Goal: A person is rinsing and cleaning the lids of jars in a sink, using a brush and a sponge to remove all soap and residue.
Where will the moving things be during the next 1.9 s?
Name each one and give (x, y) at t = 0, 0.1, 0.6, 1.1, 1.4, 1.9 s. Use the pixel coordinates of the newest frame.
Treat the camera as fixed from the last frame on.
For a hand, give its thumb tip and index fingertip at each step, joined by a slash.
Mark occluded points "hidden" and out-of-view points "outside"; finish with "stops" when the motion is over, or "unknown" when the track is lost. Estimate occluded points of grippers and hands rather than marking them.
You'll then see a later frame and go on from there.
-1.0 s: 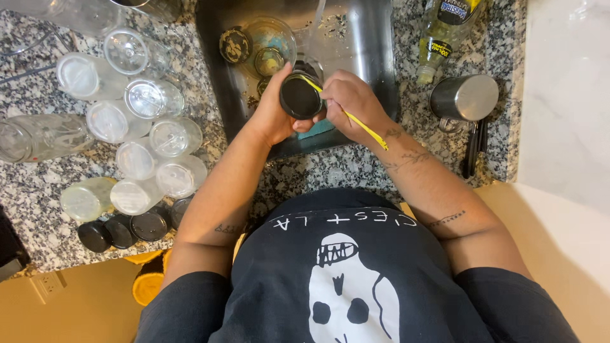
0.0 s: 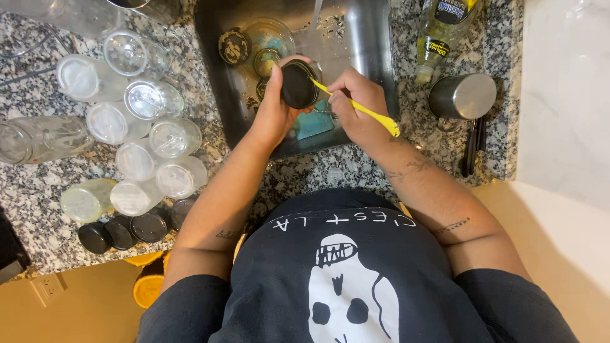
left hand: (274, 67)/(307, 60) (271, 72)/(306, 61) (269, 64)/(312, 68) (273, 68)/(319, 86) (283, 68)/(326, 89) (271, 65)/(321, 86)

